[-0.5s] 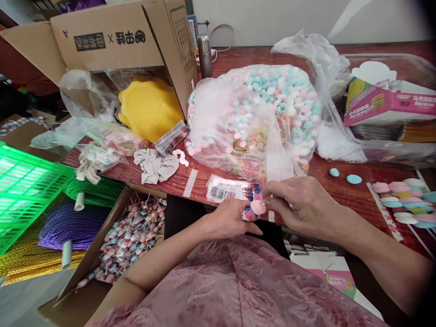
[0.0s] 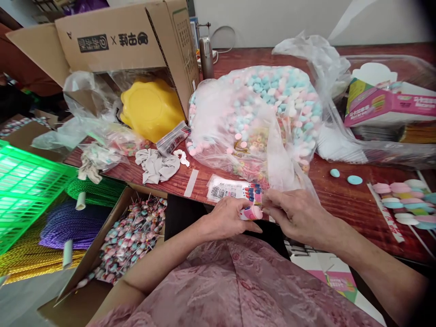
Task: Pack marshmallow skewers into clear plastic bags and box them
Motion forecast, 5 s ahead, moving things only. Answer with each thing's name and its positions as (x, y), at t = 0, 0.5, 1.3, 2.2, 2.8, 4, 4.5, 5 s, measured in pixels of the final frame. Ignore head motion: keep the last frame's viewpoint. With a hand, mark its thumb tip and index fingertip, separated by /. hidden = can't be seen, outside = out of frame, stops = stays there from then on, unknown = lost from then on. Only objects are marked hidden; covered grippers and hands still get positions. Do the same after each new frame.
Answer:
marshmallow skewer in printed clear wrapper: (252, 213) (251, 210) (241, 205) (246, 220) (216, 230) (213, 197) (205, 200) (213, 196)
gold twist tie: hidden hidden hidden hidden hidden hidden (238, 149) (232, 163)
left hand: (265, 233)/(258, 221) (260, 220)/(261, 213) (240, 194)/(239, 208) (246, 203)/(245, 216) (236, 213)/(226, 224) (219, 191)/(217, 205) (213, 186)/(217, 196) (222, 183)/(225, 189)
right hand: (268, 206)/(267, 209) (267, 206)/(254, 203) (250, 197)/(246, 196) (248, 197)/(245, 198) (245, 208)/(235, 208) (243, 150)/(241, 156) (243, 149)/(242, 153) (236, 170)/(228, 165)

